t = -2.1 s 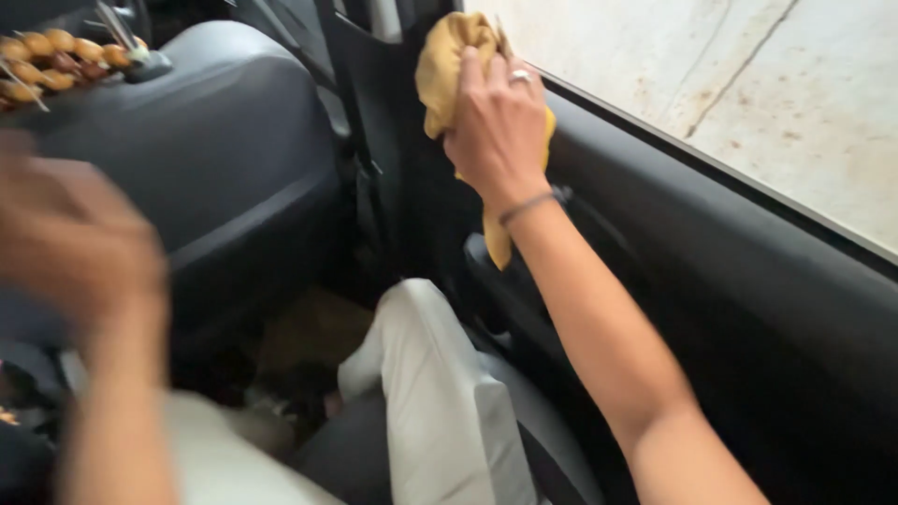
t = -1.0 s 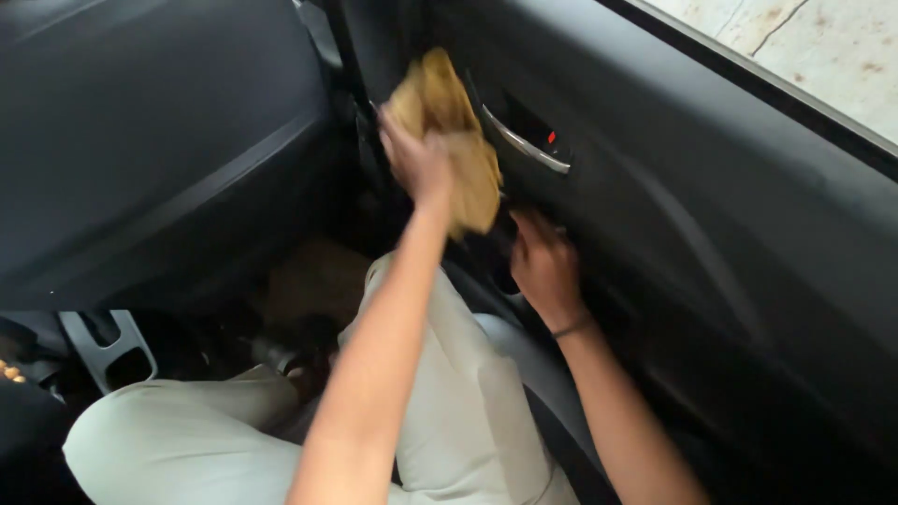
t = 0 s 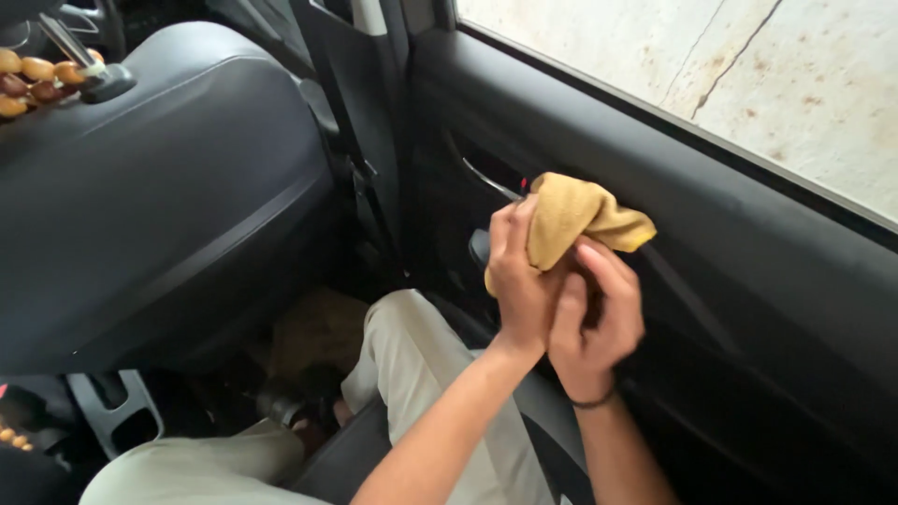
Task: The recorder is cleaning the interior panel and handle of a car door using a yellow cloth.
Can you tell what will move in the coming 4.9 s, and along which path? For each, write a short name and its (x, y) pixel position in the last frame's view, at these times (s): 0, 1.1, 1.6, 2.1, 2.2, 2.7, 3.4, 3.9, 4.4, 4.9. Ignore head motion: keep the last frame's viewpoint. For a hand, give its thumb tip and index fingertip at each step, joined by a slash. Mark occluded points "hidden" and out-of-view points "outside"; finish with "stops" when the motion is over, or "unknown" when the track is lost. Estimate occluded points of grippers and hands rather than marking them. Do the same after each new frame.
yellow cleaning cloth: (575, 219) (600, 123) (466, 66) (448, 176) (440, 171) (467, 194) (402, 141) (362, 109) (345, 68) (386, 154)
left hand: (566, 232)/(536, 192) (612, 145)/(615, 78) (478, 69)/(444, 16) (451, 166)/(411, 154) (444, 171)/(406, 150) (468, 190)/(427, 182) (400, 144)/(369, 138) (374, 122)/(328, 95) (358, 80)/(320, 80) (380, 174)/(350, 149)
right hand: (576, 277)/(589, 253) (707, 246)/(734, 216) (580, 146)/(612, 114) (580, 160)/(610, 126) (580, 162)/(609, 125) (546, 174)/(573, 126) (432, 212)/(421, 167) (399, 183)/(378, 126) (397, 196)/(390, 154) (378, 218)/(394, 166)

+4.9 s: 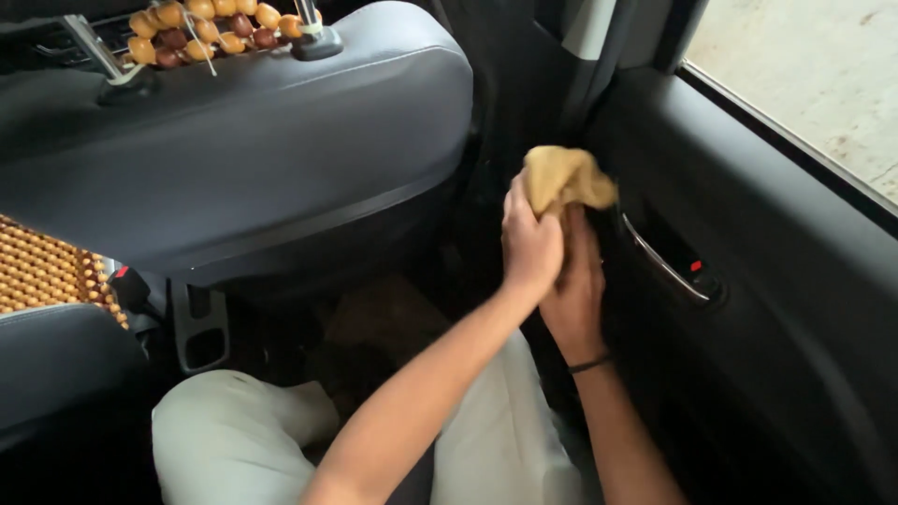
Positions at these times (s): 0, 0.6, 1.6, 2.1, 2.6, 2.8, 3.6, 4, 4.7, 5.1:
yellow cleaning cloth: (564, 180) (537, 119) (668, 117) (720, 97) outside outside (871, 287) outside outside outside
black car door: (769, 351) (769, 351) (769, 351) (769, 351) (769, 351) (769, 351) (769, 351) (761, 373) (858, 369) (853, 368)
left hand: (549, 199)/(527, 161) (537, 135)/(503, 104) (533, 203)/(555, 175) (612, 227)/(617, 197) (677, 240)/(669, 187) (736, 287)/(736, 227) (701, 332)/(673, 264) (718, 325)/(677, 271) (832, 294)/(844, 251) outside
right hand: (532, 246)/(573, 199) (489, 195)/(546, 132) (652, 170)/(657, 100) (620, 105)/(656, 81) (777, 300)/(852, 282) (809, 338)/outside (768, 308)/(862, 268) (810, 297)/outside outside outside

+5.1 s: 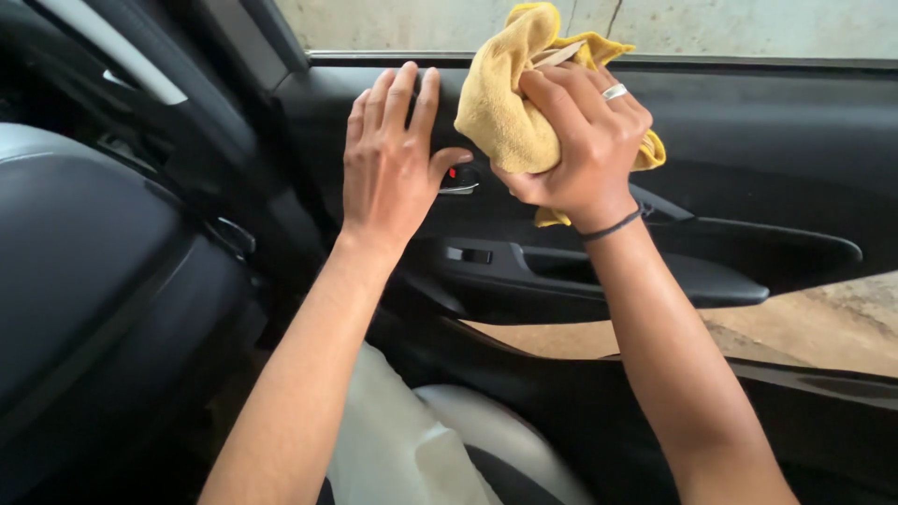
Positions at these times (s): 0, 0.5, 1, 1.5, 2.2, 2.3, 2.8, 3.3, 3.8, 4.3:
yellow cleaning cloth: (540, 98) (559, 85) (576, 59) (479, 59) (399, 80) (482, 69) (887, 84) (563, 89) (876, 80) (720, 137)
black car door: (561, 203) (566, 189) (578, 163) (555, 178) (542, 183) (560, 173) (587, 185) (585, 192) (577, 184) (566, 179)
left hand: (470, 153)/(430, 71) (480, 142)/(442, 64) (485, 137)/(468, 56) (422, 128)/(406, 61) (380, 163)/(343, 96) (431, 159)/(408, 86) (456, 127)/(461, 74) (451, 108)/(435, 70) (439, 116)/(426, 69) (438, 112)/(425, 66)
right hand: (491, 142)/(525, 80) (510, 128)/(552, 64) (544, 73)/(580, 14) (424, 89)/(463, 37) (362, 116)/(393, 63) (445, 112)/(483, 51) (858, 70)/outside (514, 105)/(573, 59) (866, 64)/outside (666, 137)/(737, 136)

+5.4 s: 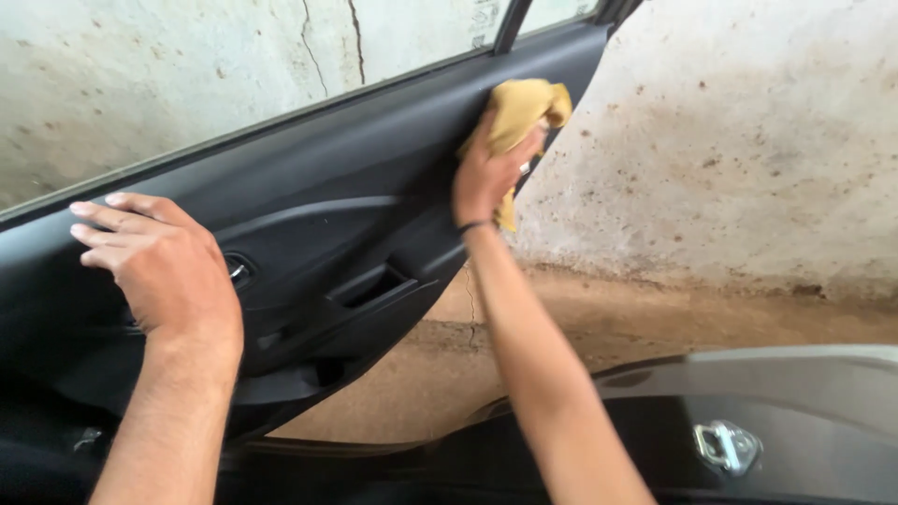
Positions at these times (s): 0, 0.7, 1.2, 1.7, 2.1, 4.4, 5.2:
yellow cleaning cloth: (522, 119) (349, 132) (450, 90) (230, 167) (155, 202) hidden (167, 292)
black car door: (330, 238) (315, 239) (297, 232) (302, 251) (255, 272) outside (245, 236)
left hand: (157, 240)/(112, 196) (167, 228)/(122, 190) (179, 209)/(130, 158) (205, 206)/(158, 165) (72, 272)/(35, 239) outside (53, 247)/(35, 194)
right hand: (495, 112)/(540, 114) (319, 175)/(340, 110) (402, 78)/(450, 46) (214, 217)/(235, 129) (130, 242)/(120, 176) unknown

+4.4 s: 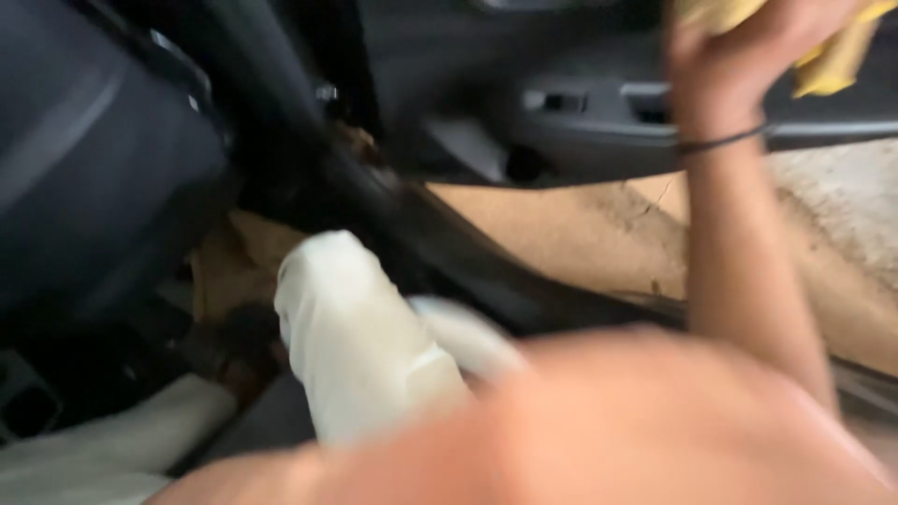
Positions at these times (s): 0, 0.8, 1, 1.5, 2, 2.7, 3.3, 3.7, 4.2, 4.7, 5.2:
yellow cleaning cloth: hidden (588, 17) (608, 55) (617, 29) outside outside outside outside outside (517, 111) (741, 132)
black car door: (617, 63) outside outside outside outside outside outside outside outside outside (835, 41)
left hand: (583, 302)/(655, 221) outside outside outside outside outside outside outside outside (548, 40)/outside outside

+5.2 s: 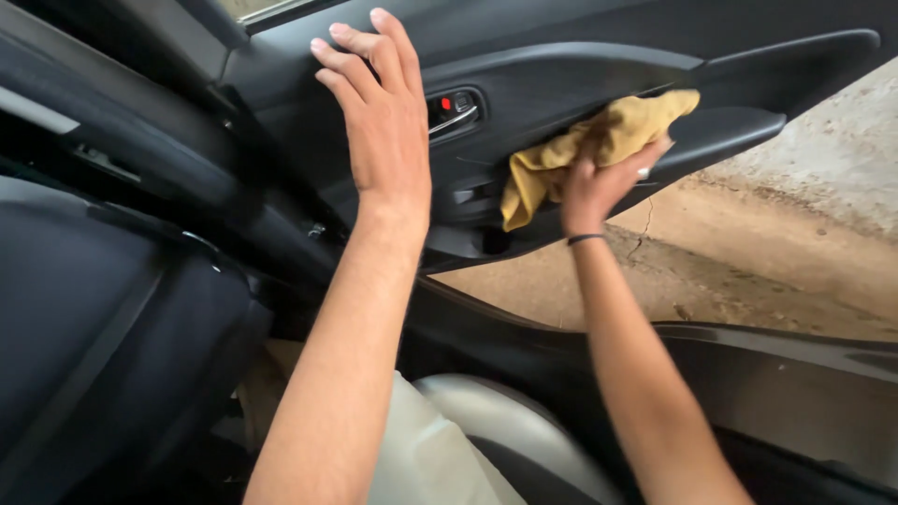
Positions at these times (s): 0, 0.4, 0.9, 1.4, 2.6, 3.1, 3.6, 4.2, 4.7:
yellow cleaning cloth: (596, 143) (461, 162) (509, 27) (377, 1) (488, 23) (539, 163) (557, 171) (744, 145) (586, 182)
black car door: (547, 105) (544, 112) (519, 100) (516, 97) (532, 103) (536, 107) (532, 109) (539, 107) (545, 99)
left hand: (380, 83)/(374, 6) (376, 78)/(363, 13) (358, 93)/outside (398, 139)/(316, 22) (362, 143)/(267, 32) (381, 137)/(302, 16) (419, 138)/outside (457, 68)/outside (465, 68)/outside
right hand: (584, 136)/(655, 121) (438, 190)/(454, 163) (448, 58)/outside (295, 7)/outside (457, 62)/outside (507, 181)/(550, 144) (518, 207)/(524, 163) (691, 134)/(713, 114) (526, 184)/(558, 169)

